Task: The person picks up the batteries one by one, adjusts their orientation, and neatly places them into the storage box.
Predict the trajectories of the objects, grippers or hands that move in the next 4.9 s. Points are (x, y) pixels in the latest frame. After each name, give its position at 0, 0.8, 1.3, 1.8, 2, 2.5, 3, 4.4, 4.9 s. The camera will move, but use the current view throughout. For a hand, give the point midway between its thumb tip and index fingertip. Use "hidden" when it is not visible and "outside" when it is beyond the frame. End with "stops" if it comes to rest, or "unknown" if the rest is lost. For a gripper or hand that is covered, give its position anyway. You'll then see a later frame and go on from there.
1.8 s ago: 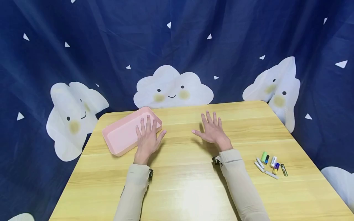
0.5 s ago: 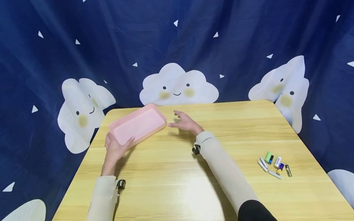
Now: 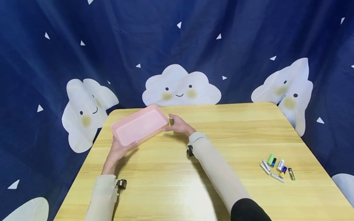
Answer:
pink plastic storage tray: (141, 126) (145, 128) (150, 128) (157, 129) (160, 129) (168, 129) (177, 129) (188, 128) (189, 129)
left hand: (125, 137) (133, 137) (136, 139) (142, 138) (146, 138) (154, 137) (163, 136) (168, 132) (168, 134)
right hand: (165, 122) (164, 126) (167, 129) (174, 131) (177, 132) (185, 133) (193, 135) (205, 135) (206, 137)

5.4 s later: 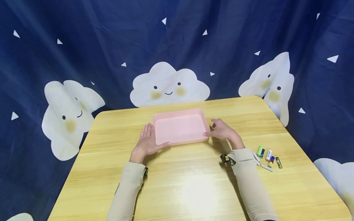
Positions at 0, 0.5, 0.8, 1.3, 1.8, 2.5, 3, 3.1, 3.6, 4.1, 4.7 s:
green battery: (259, 150) (259, 150) (259, 150) (259, 150) (260, 151) (261, 151) (261, 152) (260, 152) (257, 143) (236, 130) (212, 126)
right hand: (207, 129) (232, 129) (247, 139) (255, 155) (259, 158) (260, 155) (261, 159) (261, 159) (255, 144) (236, 131) (211, 127)

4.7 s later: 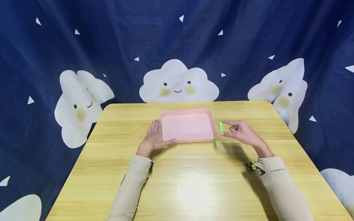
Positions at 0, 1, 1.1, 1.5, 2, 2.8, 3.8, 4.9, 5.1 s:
green battery: (221, 127) (180, 120) (178, 121) (171, 123) (168, 127) (165, 127) stops
right hand: (220, 128) (179, 120) (176, 121) (169, 124) (165, 128) (163, 128) (165, 126) (214, 121) (228, 123)

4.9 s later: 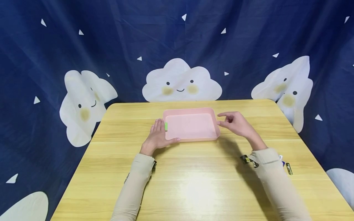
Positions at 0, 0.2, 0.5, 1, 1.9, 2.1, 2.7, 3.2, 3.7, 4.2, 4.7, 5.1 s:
black and blue battery: (272, 157) (272, 157) (272, 157) (272, 157) (271, 157) (272, 157) (272, 156) (268, 146) (255, 133) (236, 125) (218, 119) (206, 117)
right hand: (217, 120) (231, 122) (254, 128) (275, 144) (272, 160) (272, 160) (271, 158) (269, 146) (254, 135) (236, 126) (218, 120) (205, 118)

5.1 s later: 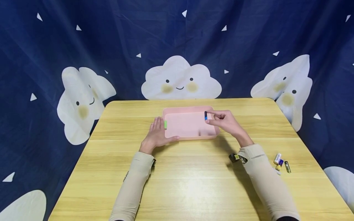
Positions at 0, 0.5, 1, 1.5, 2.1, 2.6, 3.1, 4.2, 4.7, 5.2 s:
black and blue battery: (206, 116) (192, 116) (182, 117) (175, 121) (171, 124) (170, 125) stops
right hand: (205, 117) (191, 115) (181, 118) (174, 121) (170, 124) (169, 126) (167, 126) (177, 120) (194, 117) (217, 119)

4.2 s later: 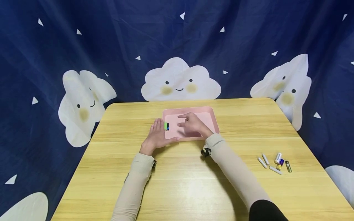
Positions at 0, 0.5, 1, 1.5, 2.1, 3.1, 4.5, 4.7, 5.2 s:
thick white battery: (278, 158) (278, 158) (278, 158) (278, 158) (278, 158) (278, 158) (273, 148) (267, 143) (250, 134)
right hand: (177, 121) (193, 117) (217, 119) (241, 124) (263, 133) (276, 159) (272, 148) (267, 144) (250, 135)

